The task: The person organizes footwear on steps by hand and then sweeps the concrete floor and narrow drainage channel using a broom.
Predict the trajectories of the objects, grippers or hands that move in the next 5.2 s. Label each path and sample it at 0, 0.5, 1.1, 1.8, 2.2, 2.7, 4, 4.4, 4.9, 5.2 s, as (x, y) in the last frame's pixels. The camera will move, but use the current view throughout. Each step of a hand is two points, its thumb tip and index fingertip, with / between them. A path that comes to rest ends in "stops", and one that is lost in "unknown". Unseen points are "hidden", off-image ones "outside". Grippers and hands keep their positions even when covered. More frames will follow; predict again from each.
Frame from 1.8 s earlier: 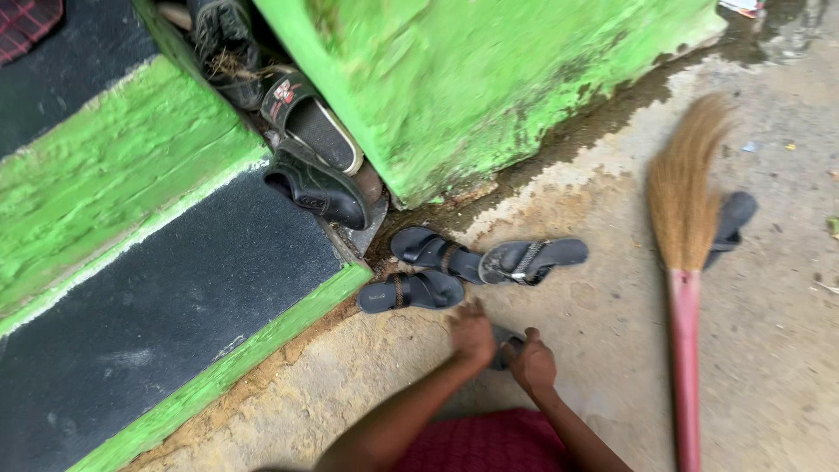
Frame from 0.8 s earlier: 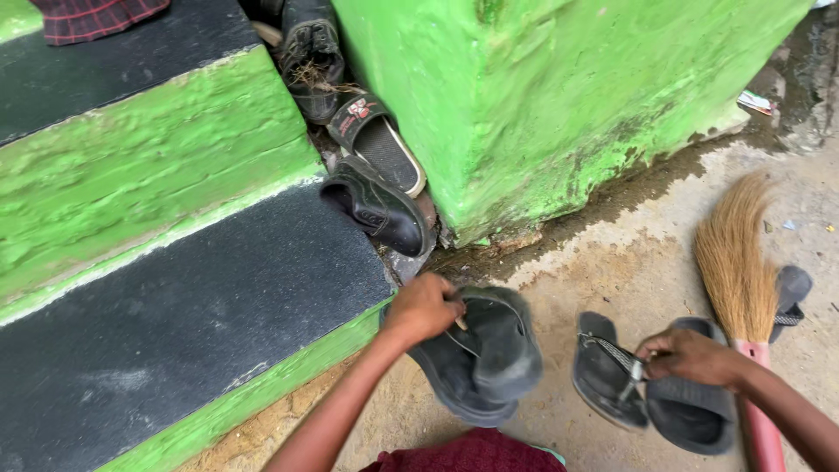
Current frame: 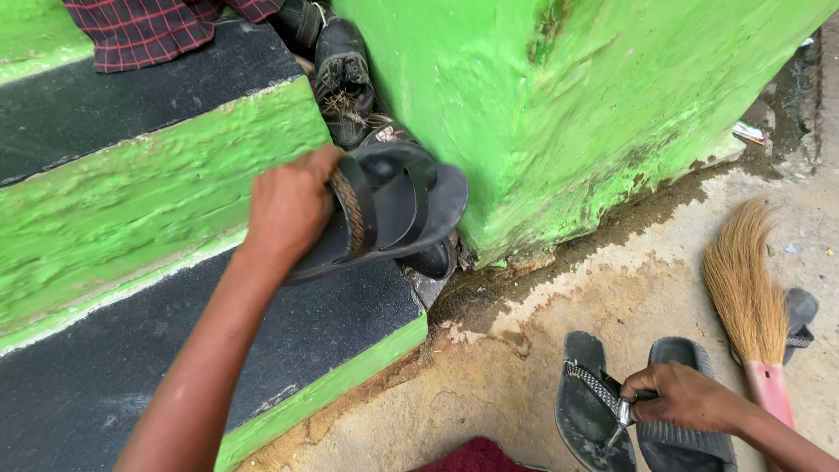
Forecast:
black sandal with brown strap: (387, 197) (336, 41) (340, 70) stops
black sandal with brown strap: (354, 243) (356, 167) (354, 187) (453, 213) stops
black flip-flop with silver strap: (593, 404) (525, 377) (512, 379) (421, 257) (380, 198) outside outside stops
grey ribbed slide: (684, 413) (619, 368) (601, 366) (498, 192) (392, 107) stops
white ribbed slide: hidden hidden hidden hidden hidden hidden outside (376, 409) outside outside
white ribbed slide: hidden hidden hidden hidden hidden hidden outside outside (418, 216) outside
left hand: (319, 173)/(334, 156) (331, 92)/(303, 79) (360, 181)/(345, 165) (311, 147)/(322, 148) (352, 195)/(344, 191) (323, 16)/(286, 2) outside outside (340, 191)/(310, 117) outside
right hand: (636, 417)/(631, 413) (576, 401)/(563, 377) (566, 405)/(549, 379) (470, 256)/(455, 241) (413, 211)/(402, 199) outside outside (420, 467)/(401, 426) outside (831, 237)/outside

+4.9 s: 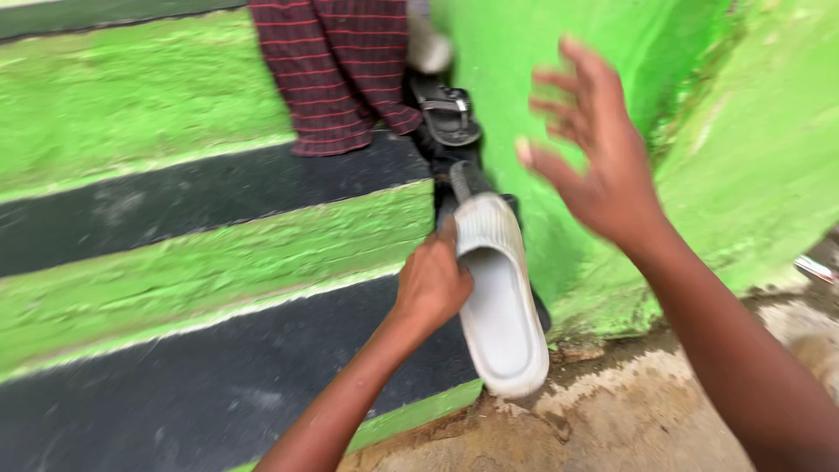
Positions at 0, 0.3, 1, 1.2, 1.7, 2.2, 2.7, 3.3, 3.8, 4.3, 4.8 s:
grass broom with pink handle: (818, 361) (818, 361) (818, 361) outside outside outside outside outside outside outside outside
black flip-flop with silver strap: outside outside outside outside outside (571, 412) (476, 139) (476, 149) hidden hidden hidden
white ribbed slide: (499, 295) (463, 88) hidden hidden hidden (429, 68) stops
left hand: (455, 270)/(442, 217) (455, 76)/(414, 26) outside outside outside/(824, 447) (562, 453)/(564, 441) (485, 193)/(494, 160) (679, 409)/(666, 372) outside outside unknown
right hand: (535, 167)/(579, 71) outside outside outside/(818, 461) outside (596, 427)/(582, 402) (522, 154)/(507, 107) outside unknown

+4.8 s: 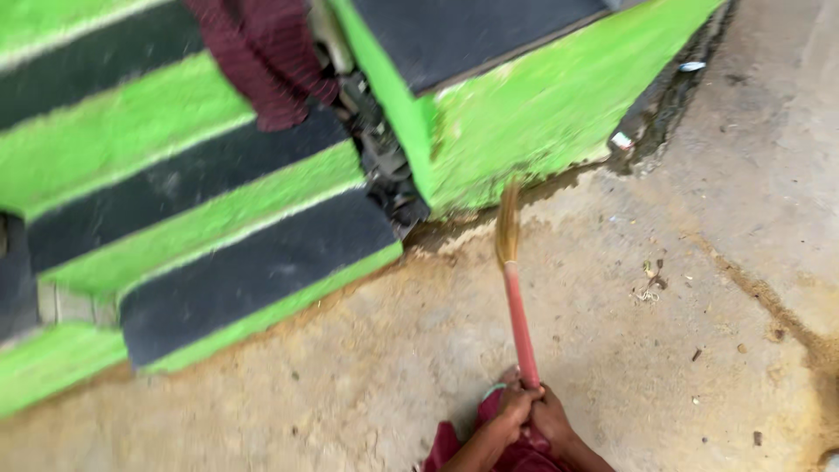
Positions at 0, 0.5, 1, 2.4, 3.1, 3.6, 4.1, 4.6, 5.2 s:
grass broom with pink handle: (513, 286) outside (368, 412) (519, 380) (595, 391) (457, 464) (585, 289) (609, 294) (781, 106)
left hand: (539, 392)/(535, 392) outside outside (527, 465)/(514, 445) (587, 467)/(573, 461) (512, 470)/outside (566, 382)/(546, 368) (621, 334)/(608, 335) (675, 260)/(655, 222)
right hand: (520, 410)/(515, 398) outside outside outside/(523, 466) (581, 471)/(588, 468) outside (558, 384)/(565, 376) (599, 337)/(592, 345) (639, 271)/(645, 256)

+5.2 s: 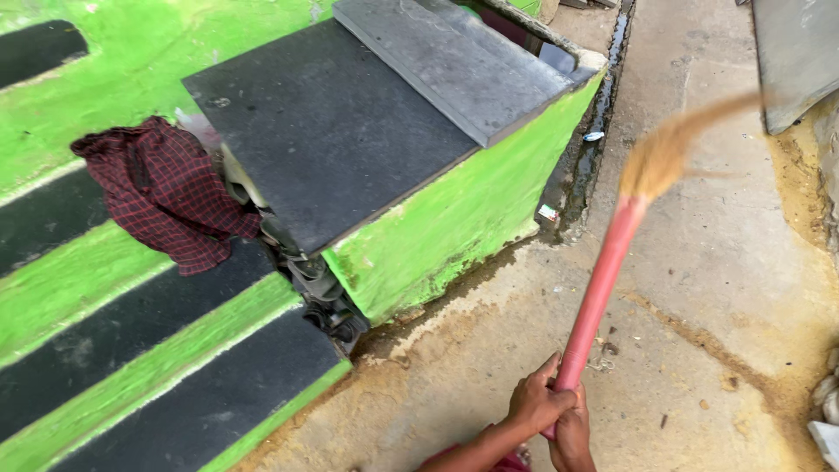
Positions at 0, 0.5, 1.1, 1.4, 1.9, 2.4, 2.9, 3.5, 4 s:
grass broom with pink handle: (619, 236) (202, 182) (302, 310) (200, 228) (447, 327) (476, 215) outside outside (532, 325)
left hand: (571, 393)/(551, 346) (274, 308)/(256, 284) outside/(175, 412) (168, 389)/(179, 346) (291, 452)/(326, 396) (410, 343)/(418, 306) outside outside (472, 370)/(477, 362)
right hand: (553, 393)/(556, 373) (290, 310)/(280, 313) (173, 451)/(179, 428) (182, 388)/(183, 378) (305, 441)/(317, 428) (400, 353)/(404, 338) outside outside (466, 366)/(469, 363)

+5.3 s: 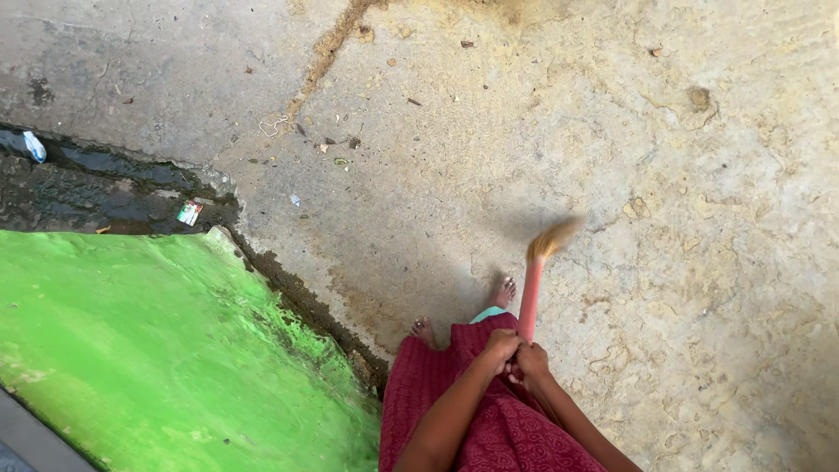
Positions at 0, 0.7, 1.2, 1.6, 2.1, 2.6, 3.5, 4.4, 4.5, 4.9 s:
grass broom with pink handle: (532, 282) (602, 169) (517, 163) (644, 122) (544, 79) (709, 98) (742, 21) outside outside outside
left hand: (529, 336)/(527, 337) (624, 260)/(610, 256) (573, 223)/(560, 222) (675, 213)/(662, 217) (590, 140)/(586, 147) (714, 153)/(699, 164) (772, 64)/(761, 76) (636, 8)/(630, 23) outside/(588, 10) outside/(562, 2)
right hand: (512, 340)/(506, 344) (612, 268)/(606, 264) (572, 227)/(561, 225) (655, 221)/(654, 216) (602, 132)/(591, 137) (701, 152)/(691, 160) (769, 66)/(754, 74) (633, 18)/(627, 30) (599, 3)/(590, 13) outside/(572, 10)

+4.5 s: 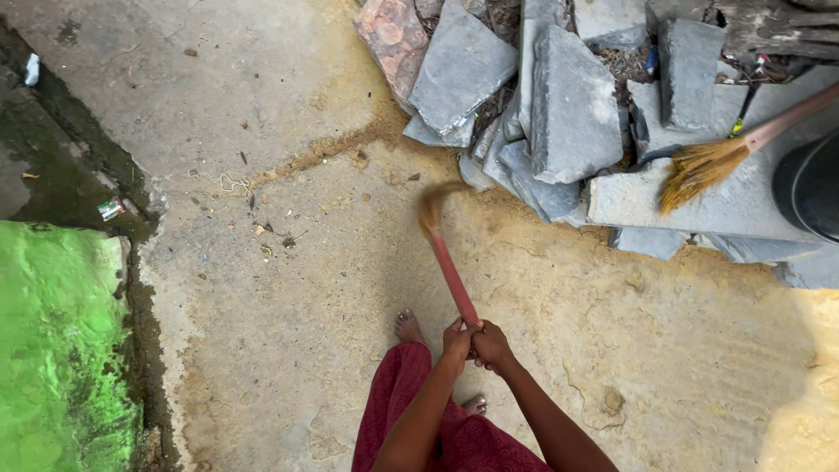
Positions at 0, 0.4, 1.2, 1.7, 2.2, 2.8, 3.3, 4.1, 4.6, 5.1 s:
grass broom with pink handle: (444, 260) (445, 229) (369, 146) (363, 118) (373, 172) (394, 188) (411, 272) (367, 268) (297, 128) (347, 284)
left hand: (483, 324)/(478, 323) (464, 309)/(458, 303) (432, 173)/(429, 175) (446, 136)/(427, 144) (441, 178)/(430, 186) (447, 185)/(436, 196) (443, 186)/(444, 190) (434, 181)/(439, 182) (379, 114)/(390, 119) (383, 227)/(391, 216)
right hand: (477, 334)/(470, 333) (455, 314)/(450, 324) (432, 180)/(428, 187) (447, 144)/(442, 146) (440, 183)/(443, 190) (443, 197)/(447, 202) (460, 187)/(453, 186) (450, 185)/(447, 182) (384, 124)/(394, 126) (391, 226)/(396, 224)

